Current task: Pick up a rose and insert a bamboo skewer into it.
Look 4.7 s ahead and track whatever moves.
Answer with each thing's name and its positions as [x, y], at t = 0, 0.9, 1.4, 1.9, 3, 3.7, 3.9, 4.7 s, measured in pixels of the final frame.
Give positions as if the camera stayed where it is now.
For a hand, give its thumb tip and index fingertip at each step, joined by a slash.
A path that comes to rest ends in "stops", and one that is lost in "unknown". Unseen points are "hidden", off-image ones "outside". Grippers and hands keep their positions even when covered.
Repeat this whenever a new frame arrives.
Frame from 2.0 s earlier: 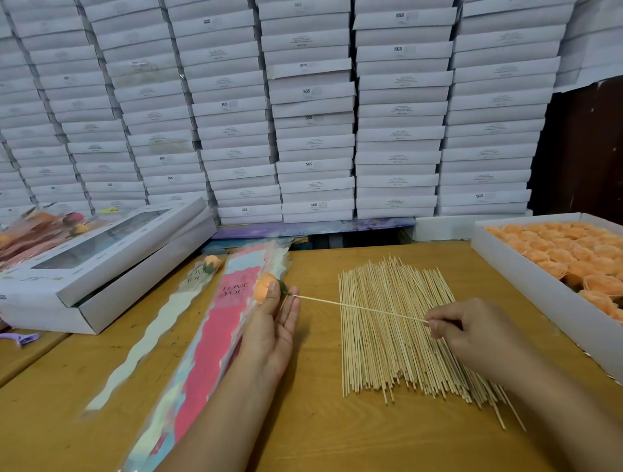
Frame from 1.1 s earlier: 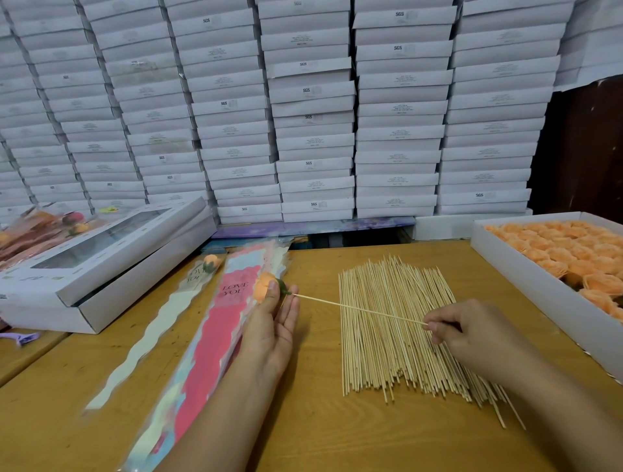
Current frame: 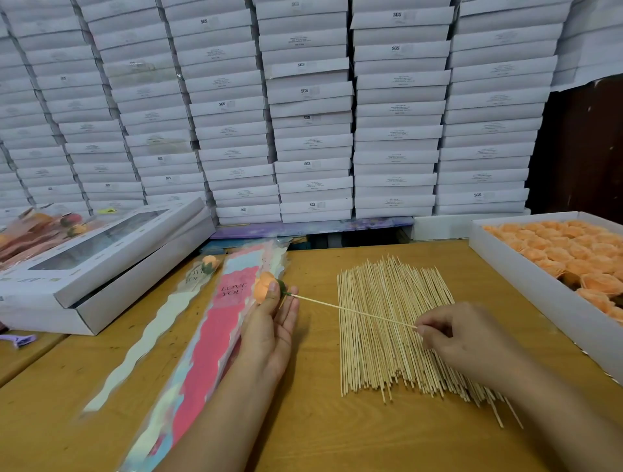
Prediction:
orange rose head: [268, 288] [269, 290] [269, 288] [272, 281] [348, 199] stops
bamboo skewer: [392, 320] [392, 324] [391, 325] [385, 349] [415, 320] stops
left hand: [280, 287]/[281, 287] [281, 291]/[283, 289] [281, 290]/[283, 287] [284, 282]/[291, 281] [244, 336]/[227, 343] [208, 340]/[212, 352] [214, 344]/[213, 363] [214, 329]/[221, 340]
right hand: [414, 328]/[414, 340] [407, 331]/[409, 337] [407, 329]/[408, 345] [404, 361]/[408, 379] [419, 338]/[412, 341] [416, 336]/[412, 340] [416, 335]/[411, 339] [420, 333]/[409, 331]

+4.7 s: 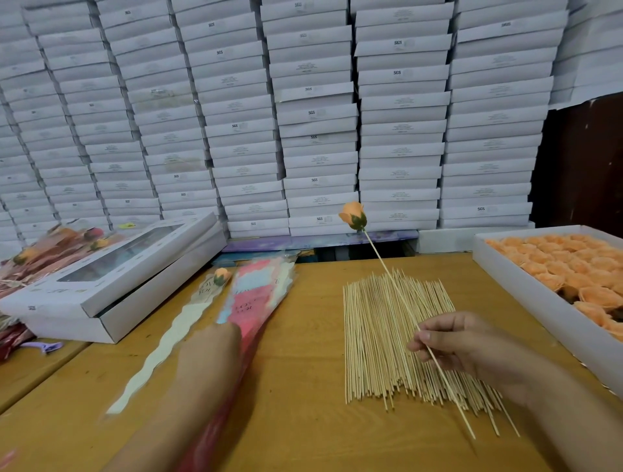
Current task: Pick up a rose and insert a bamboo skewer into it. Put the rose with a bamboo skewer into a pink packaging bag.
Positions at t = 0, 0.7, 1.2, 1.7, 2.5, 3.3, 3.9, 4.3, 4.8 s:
orange rose head: [353, 216] [350, 233] [368, 261] [328, 216] [342, 219] [355, 216] [447, 130] [420, 145] [394, 161]
bamboo skewer: [418, 329] [414, 336] [428, 345] [404, 331] [404, 332] [414, 329] [446, 228] [420, 241] [395, 266]
pink LOVE YOU packaging bag: [232, 358] [401, 405] [409, 415] [388, 440] [380, 447] [359, 455] [363, 454] [362, 453] [378, 453]
left hand: [227, 337]/[233, 349] outside [451, 463]/[422, 433] [359, 310]/[371, 340] [373, 328]/[377, 336] [383, 358]/[369, 336] [393, 366]/[376, 345] [391, 364]/[378, 349] [375, 335]/[376, 341]
right hand: [419, 342]/[410, 341] [415, 353]/[406, 349] [425, 356]/[422, 358] [408, 351]/[400, 354] [407, 350]/[398, 350] [416, 344]/[406, 343] [442, 239]/[440, 239] [417, 253]/[414, 254] [390, 283]/[387, 283]

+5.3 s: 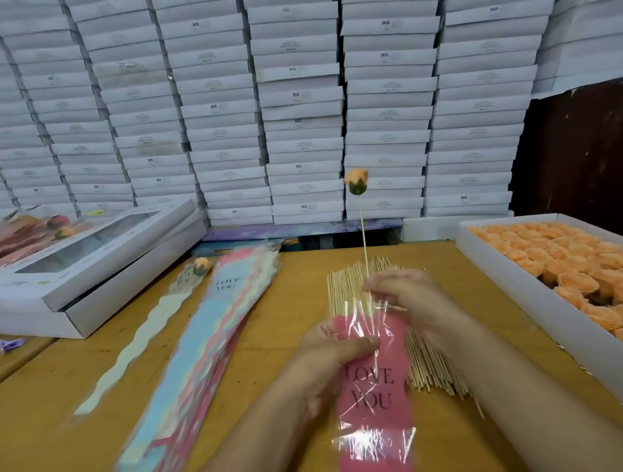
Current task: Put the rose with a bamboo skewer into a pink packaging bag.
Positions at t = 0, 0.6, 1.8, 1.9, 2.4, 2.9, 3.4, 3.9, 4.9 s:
orange rose head: [356, 181] [373, 176] [397, 233] [396, 243] [379, 273] [387, 301] [375, 324] [369, 358] [337, 327]
bamboo skewer: [368, 280] [380, 289] [391, 353] [388, 361] [377, 388] [379, 416] [373, 430] [356, 453] [386, 422]
pink LOVE YOU packaging bag: [375, 451] [369, 456] [375, 455] [372, 455] [374, 454] [372, 454] [370, 456] [356, 458] [386, 429]
left hand: [390, 351]/[370, 332] [394, 365]/[383, 354] [399, 379]/[370, 360] [394, 373]/[384, 357] [387, 359]/[375, 341] [388, 369]/[386, 357] [383, 338]/[384, 340] [378, 335]/[370, 328] [318, 295]/[323, 288]
right hand: [363, 284]/[361, 284] [381, 254]/[374, 253] [390, 258]/[386, 267] [387, 270]/[383, 278] [371, 297]/[369, 306] [386, 288]/[378, 278] [377, 311]/[368, 310] [365, 324]/[357, 303] [347, 377]/[349, 375]

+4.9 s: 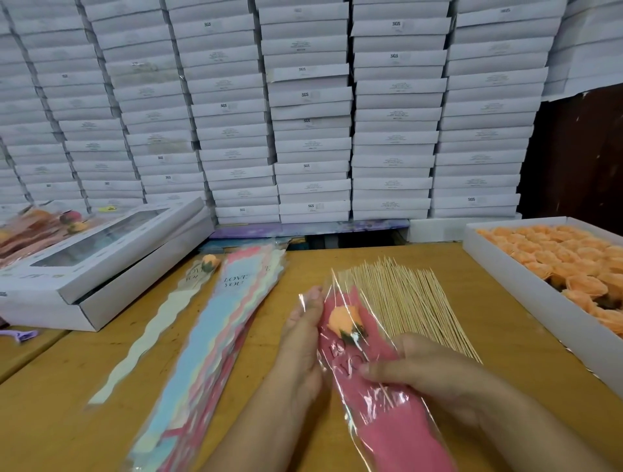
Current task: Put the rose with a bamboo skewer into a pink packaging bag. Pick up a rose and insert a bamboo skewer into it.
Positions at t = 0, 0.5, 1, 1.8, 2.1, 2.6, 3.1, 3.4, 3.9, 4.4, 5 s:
orange rose head: [346, 324] [427, 276] [406, 255] [241, 217] [211, 265] stops
bamboo skewer: [394, 417] [409, 364] [398, 344] [190, 291] [155, 317] [156, 319] stops
pink LOVE YOU packaging bag: [394, 423] [399, 378] [393, 359] [184, 296] [148, 320] [134, 341] [149, 327] stops
orange rose head: [578, 299] [578, 299] [578, 299] [578, 299] [578, 299] [578, 299] [578, 299] [578, 298] [571, 292] [419, 303] [328, 308]
left hand: [326, 292]/[331, 286] [408, 388]/[413, 381] [406, 369]/[403, 362] [188, 310]/[183, 302] [141, 339]/[119, 328] [183, 306]/[169, 292] [333, 318]/[329, 301] [329, 320]/[328, 308] [327, 323]/[328, 307] [365, 336]/[356, 299] [345, 316]/[338, 300]
right hand: [355, 373]/[356, 371] [404, 302]/[400, 305] [396, 319]/[391, 314] [415, 297]/[403, 295] [420, 299]/[407, 295] [419, 309]/[409, 299] [604, 278]/[581, 261] [564, 301]/[579, 301] [566, 292]/[563, 290] [420, 294]/[409, 288] [382, 324]/[396, 326]

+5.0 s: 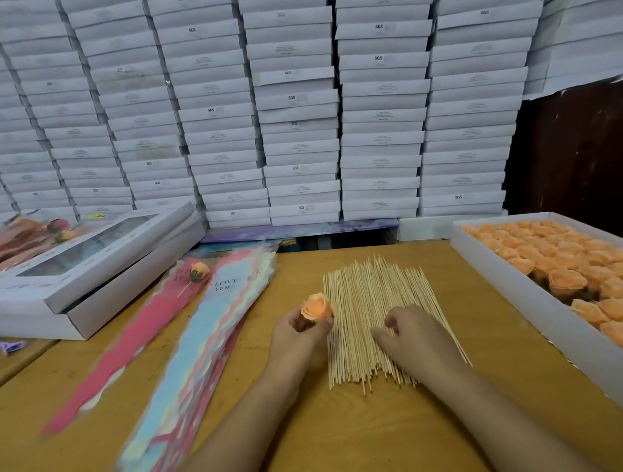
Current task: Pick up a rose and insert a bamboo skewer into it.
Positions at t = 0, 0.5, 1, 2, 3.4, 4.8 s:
orange rose head: [315, 308] [302, 301] [296, 294] [269, 284] [267, 291] [266, 295]
bamboo skewer: hidden [406, 321] [407, 242] [385, 336] [381, 335] [372, 346]
left hand: [333, 316]/[325, 300] [310, 306]/[317, 302] [302, 302]/[313, 292] [273, 292]/[280, 278] [277, 296]/[284, 285] [276, 302]/[280, 292]
right hand: [370, 322]/[384, 324] [405, 318]/[425, 334] [412, 285]/[402, 283] [400, 347]/[400, 350] [379, 332]/[378, 347] [368, 340]/[371, 365]

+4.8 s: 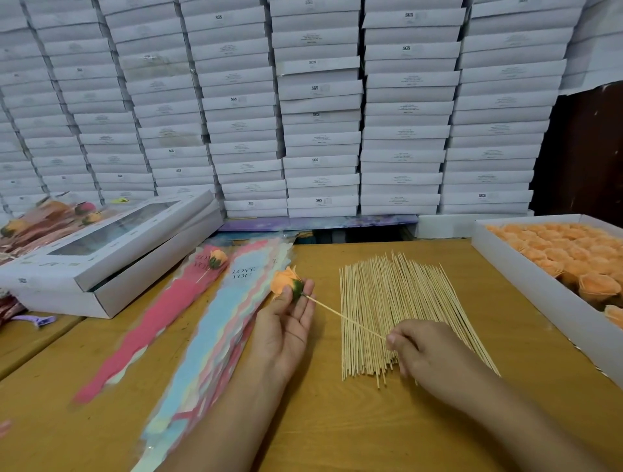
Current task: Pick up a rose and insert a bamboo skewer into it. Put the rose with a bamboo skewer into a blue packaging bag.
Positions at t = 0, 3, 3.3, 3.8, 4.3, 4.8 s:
orange rose head: [286, 284] [418, 190] [386, 209] [406, 205] [399, 204] [493, 86]
bamboo skewer: [391, 341] [432, 323] [425, 339] [423, 330] [421, 333] [453, 214]
blue LOVE YOU packaging bag: [214, 326] [395, 398] [382, 401] [402, 432] [384, 438] [395, 445]
left hand: [295, 291]/[299, 282] [351, 287]/[355, 351] [392, 288]/[389, 301] [382, 315]/[392, 318] [391, 337]/[381, 325] [405, 349]/[391, 335]
right hand: [387, 334]/[390, 359] [424, 304]/[411, 301] [412, 325]/[398, 321] [416, 318]/[405, 312] [409, 319]/[404, 314] [446, 205]/[445, 205]

